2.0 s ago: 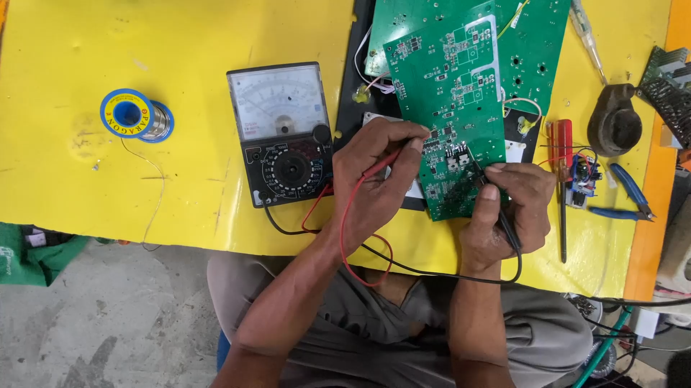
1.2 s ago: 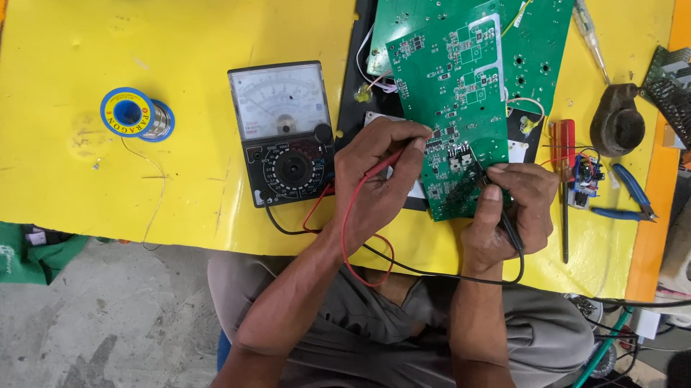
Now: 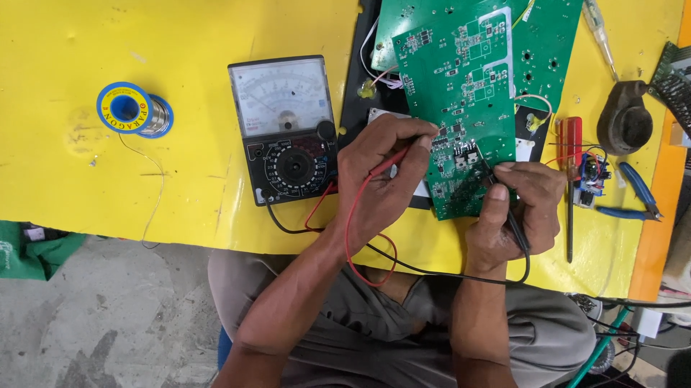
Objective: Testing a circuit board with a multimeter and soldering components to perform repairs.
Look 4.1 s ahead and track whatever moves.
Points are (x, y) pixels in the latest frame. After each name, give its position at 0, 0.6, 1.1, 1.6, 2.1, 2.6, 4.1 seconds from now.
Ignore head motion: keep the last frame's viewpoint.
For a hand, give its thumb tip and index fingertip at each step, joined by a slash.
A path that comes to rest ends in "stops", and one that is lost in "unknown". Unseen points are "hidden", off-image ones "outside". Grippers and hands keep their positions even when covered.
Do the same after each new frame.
left hand: (429, 145)/(435, 124) (427, 144)/(433, 132) (426, 145)/(433, 133) (425, 146)/(431, 134) (425, 147)/(430, 134) (429, 153)/(436, 142) (427, 151)/(435, 140)
right hand: (496, 184)/(499, 170) (497, 185)/(499, 179) (496, 186)/(499, 177) (497, 186)/(498, 178) (495, 184)/(497, 178) (498, 188)/(499, 181) (490, 190)/(490, 184)

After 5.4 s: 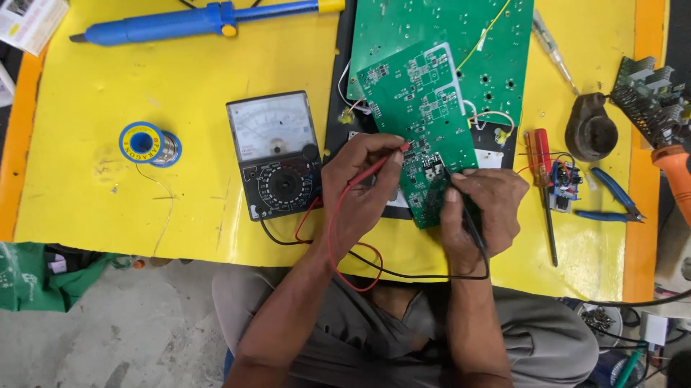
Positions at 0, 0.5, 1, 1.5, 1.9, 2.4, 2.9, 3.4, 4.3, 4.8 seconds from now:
small green circuit board: (425, 131) (428, 130) (431, 129) (431, 132) (431, 141) (433, 153) (438, 149) (431, 146) (418, 140) (417, 138)
red multimeter probe: (374, 168) (383, 173) (378, 179) (379, 181) (378, 184) (377, 188) (376, 178) (362, 141) (361, 150) (378, 157)
black multimeter probe: (465, 216) (464, 220) (464, 209) (468, 215) (469, 222) (469, 228) (474, 228) (468, 223) (455, 219) (453, 217)
left hand: (401, 159)/(404, 142) (411, 160)/(417, 148) (406, 166)/(413, 158) (406, 167)/(412, 160) (407, 171)/(413, 163) (408, 179)/(413, 169) (407, 167)/(410, 153) (392, 130)/(395, 118) (388, 130)/(389, 113) (401, 136)/(399, 118)
right hand: (449, 188)/(454, 180) (447, 194)/(458, 182) (443, 187)/(453, 175) (445, 188)/(449, 179) (445, 194)/(449, 186) (446, 203)/(449, 195) (449, 200)/(453, 191) (444, 198)/(449, 189) (429, 198)/(434, 190) (427, 195)/(435, 188)

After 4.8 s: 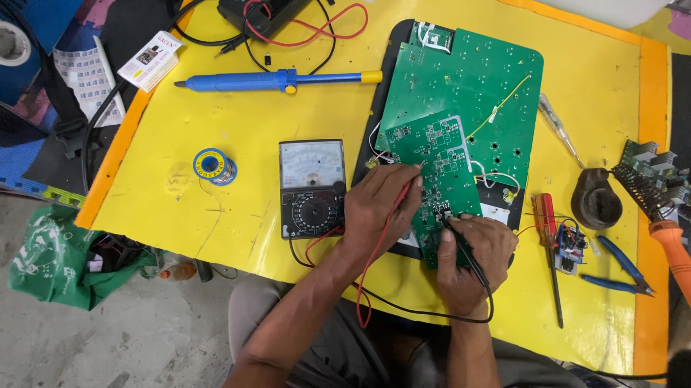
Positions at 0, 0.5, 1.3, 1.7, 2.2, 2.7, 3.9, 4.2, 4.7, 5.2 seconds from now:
black multimeter probe: (464, 250) (465, 248) (468, 250) (467, 249) (466, 249) (482, 255) (477, 205) stops
right hand: (442, 229)/(449, 225) (445, 228)/(451, 221) (446, 227)/(452, 219) (445, 226)/(450, 221) (445, 229)/(451, 222) (467, 239)/(472, 225) (458, 183)/(461, 182) (458, 185)/(461, 182) stops

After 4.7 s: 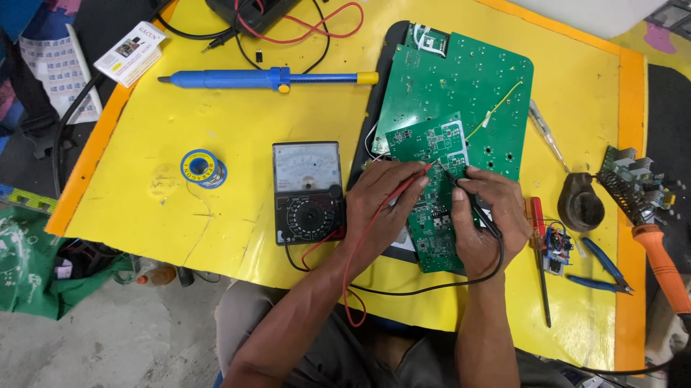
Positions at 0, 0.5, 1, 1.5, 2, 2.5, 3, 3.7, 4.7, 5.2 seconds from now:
small green circuit board: (436, 191) (435, 192) (442, 198) (438, 203) (446, 211) (458, 220) (446, 217) (454, 224) stops
red multimeter probe: (405, 185) (404, 186) (375, 181) (381, 179) (385, 190) (392, 195) (378, 198) (371, 195) (362, 215) (386, 216)
black multimeter probe: (474, 205) (476, 210) (535, 221) (504, 244) (522, 255) (530, 281) (545, 276) (541, 271) (532, 259) (526, 256)
left hand: (426, 180)/(423, 163) (424, 177)/(422, 160) (394, 164)/(400, 142) (401, 170)/(378, 131) (410, 181)/(393, 144) (431, 197)/(390, 136) (427, 193)/(380, 141) (412, 206)/(397, 160) (397, 216)/(389, 186) (393, 208)/(393, 176)
right hand: (458, 186)/(462, 184) (457, 190)/(460, 187) (519, 193)/(513, 183) (473, 231)/(475, 230) (479, 246)/(492, 246) (488, 272)/(498, 266) (486, 274)/(532, 234) (501, 266)/(514, 250) (493, 273)/(514, 246) (488, 272)/(508, 247)

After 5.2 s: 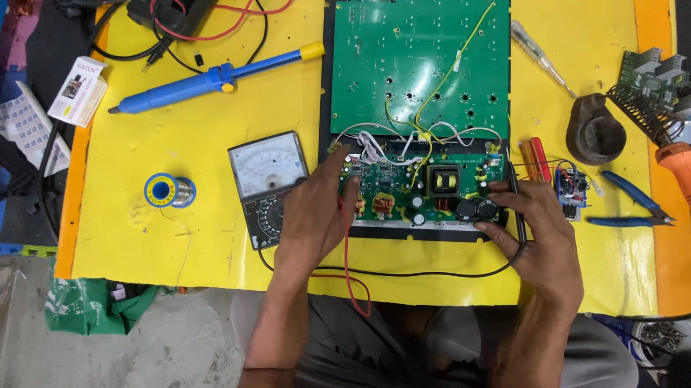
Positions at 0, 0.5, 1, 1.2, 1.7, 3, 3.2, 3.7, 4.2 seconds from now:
small green circuit board: (421, 191) (422, 192) (420, 198) (419, 200) (419, 200) (414, 201) (412, 203) (402, 202) (399, 196)
red multimeter probe: (345, 195) (337, 196) (339, 199) (344, 200) (346, 202) (327, 198) (327, 190) (332, 178) (333, 170)
black multimeter probe: (517, 207) (515, 210) (513, 209) (510, 216) (514, 213) (485, 202) (488, 202) (483, 203) (449, 186)
left hand: (351, 184)/(345, 149) (349, 185)/(343, 147) (354, 184)/(346, 152) (355, 183)/(349, 152) (351, 183)/(349, 153) (343, 184)/(341, 161) (334, 185)/(346, 168) (354, 186)/(357, 176) (350, 171)/(355, 164)
right hand: (477, 231)/(495, 201) (473, 233)/(491, 203) (475, 238)/(491, 208) (474, 237)/(490, 208) (471, 243)/(491, 207) (450, 228)/(461, 196) (448, 233)/(465, 192) (465, 199)/(474, 163) (414, 174)/(412, 171)

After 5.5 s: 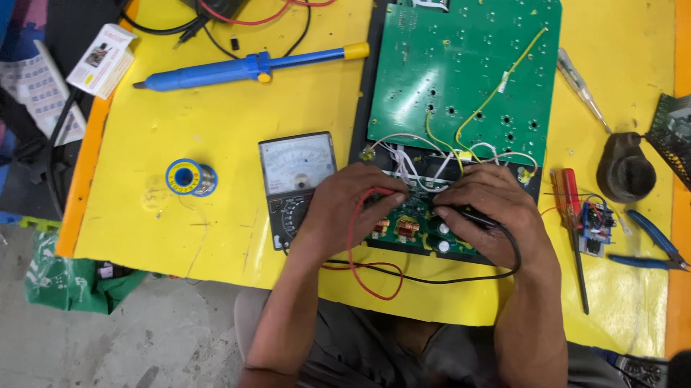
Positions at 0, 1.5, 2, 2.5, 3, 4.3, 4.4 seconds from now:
red multimeter probe: (382, 192) (386, 195) (394, 200) (413, 212) (410, 206) (396, 197) (398, 200)
left hand: (404, 197)/(410, 182) (404, 198)/(407, 183) (407, 200)/(412, 190) (412, 212)/(421, 197) (412, 209)/(419, 194) (410, 201)/(412, 190) (413, 203)/(416, 194)

